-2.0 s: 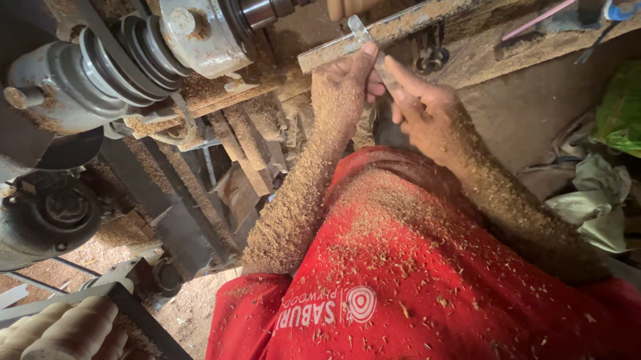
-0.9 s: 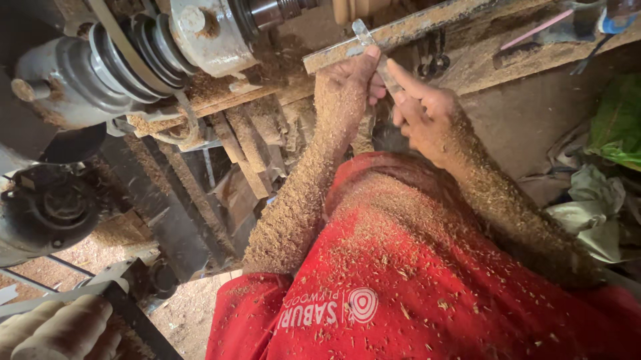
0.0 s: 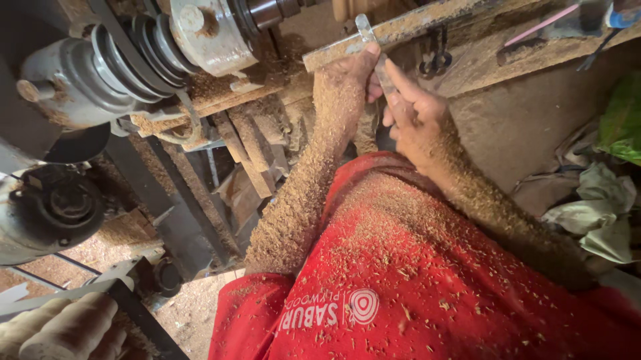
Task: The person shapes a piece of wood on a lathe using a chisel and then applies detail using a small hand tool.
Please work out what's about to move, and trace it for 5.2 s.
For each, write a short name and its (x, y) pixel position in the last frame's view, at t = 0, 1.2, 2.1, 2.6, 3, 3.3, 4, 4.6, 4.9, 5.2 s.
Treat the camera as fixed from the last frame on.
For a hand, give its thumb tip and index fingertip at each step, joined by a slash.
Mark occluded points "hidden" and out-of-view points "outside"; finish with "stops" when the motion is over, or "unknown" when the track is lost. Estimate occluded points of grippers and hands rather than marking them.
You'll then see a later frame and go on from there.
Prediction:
right hand: (389, 97)/(388, 61) (406, 94)/(399, 64) (402, 94)/(397, 61) (390, 99)/(389, 67) (395, 100)/(393, 64) (397, 92)/(394, 60) stops

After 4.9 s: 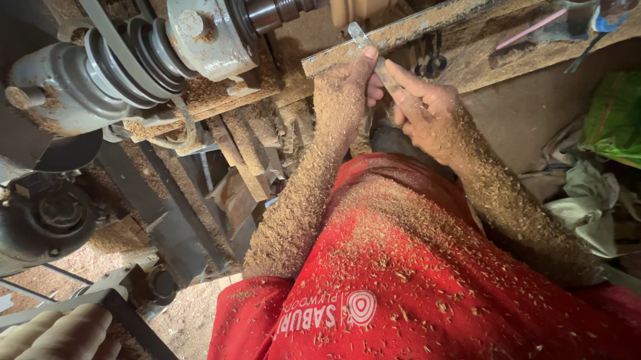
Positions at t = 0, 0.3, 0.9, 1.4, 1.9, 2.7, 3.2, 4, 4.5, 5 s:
left hand: (370, 51)/(378, 77) (371, 50)/(379, 78) (372, 50)/(380, 75) (369, 50)/(378, 65) (370, 49)/(378, 66) (375, 51)/(379, 90) (374, 50)/(380, 78) (373, 51)/(382, 76) (371, 50)/(380, 71) (376, 49)/(383, 77)

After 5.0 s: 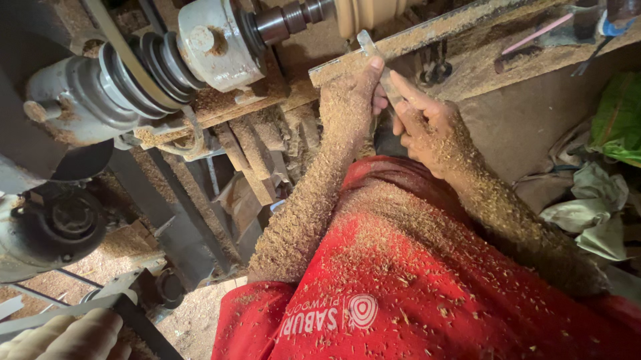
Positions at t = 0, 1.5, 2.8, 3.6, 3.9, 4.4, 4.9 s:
double-ended flat metal chisel: (392, 91) (411, 115) (370, 116) (368, 99) (369, 101) (365, 106) (346, 105)
left hand: (377, 60)/(384, 87) (411, 128)/(419, 128) (370, 154)/(372, 140) (378, 128)/(387, 133) (377, 131)/(385, 138) (374, 133)/(384, 142) (346, 135)/(351, 150)
right hand: (398, 108)/(392, 74) (427, 112)/(415, 95) (360, 105)/(368, 73) (366, 79)/(367, 52) (365, 80)/(363, 53) (361, 80)/(358, 54) (351, 81)/(350, 55)

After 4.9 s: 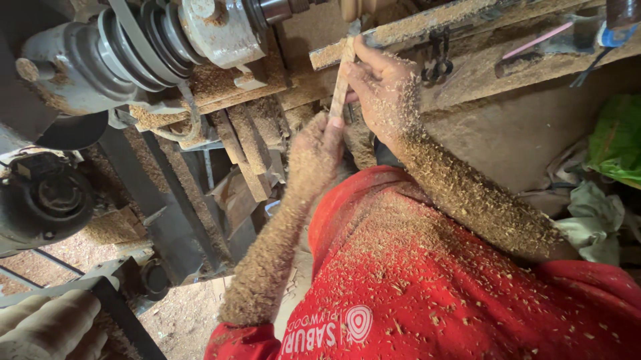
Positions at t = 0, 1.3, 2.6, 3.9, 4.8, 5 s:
double-ended flat metal chisel: (340, 90) (324, 98) (336, 92) (389, 93) (418, 77) (429, 63)
left hand: (339, 119)/(343, 135) (310, 127)/(316, 140) (329, 120)/(333, 143) (370, 61)/(383, 71) (385, 53)/(401, 71) (394, 50)/(411, 66)
right hand: (347, 67)/(348, 42) (352, 85)/(356, 49) (342, 85)/(351, 47) (392, 105)/(392, 73) (414, 76)/(401, 54) (436, 68)/(420, 43)

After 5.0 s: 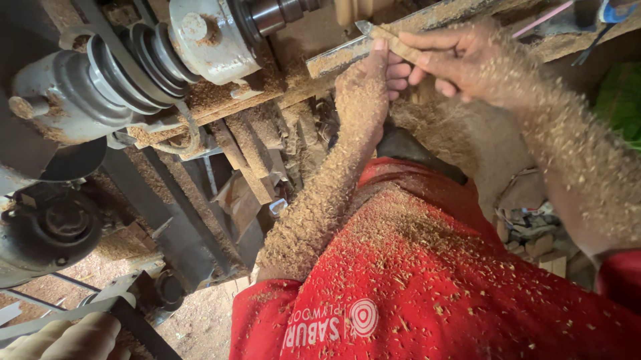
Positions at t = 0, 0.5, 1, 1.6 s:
double-ended flat metal chisel: (416, 57) (391, 79) (357, 105) (340, 110)
left hand: (379, 47)/(398, 61) (364, 55)/(385, 77) (356, 73)/(362, 77) (357, 75)/(353, 64)
right hand: (423, 63)/(404, 38) (393, 84)/(385, 50) (359, 100)/(346, 79) (345, 111)/(368, 53)

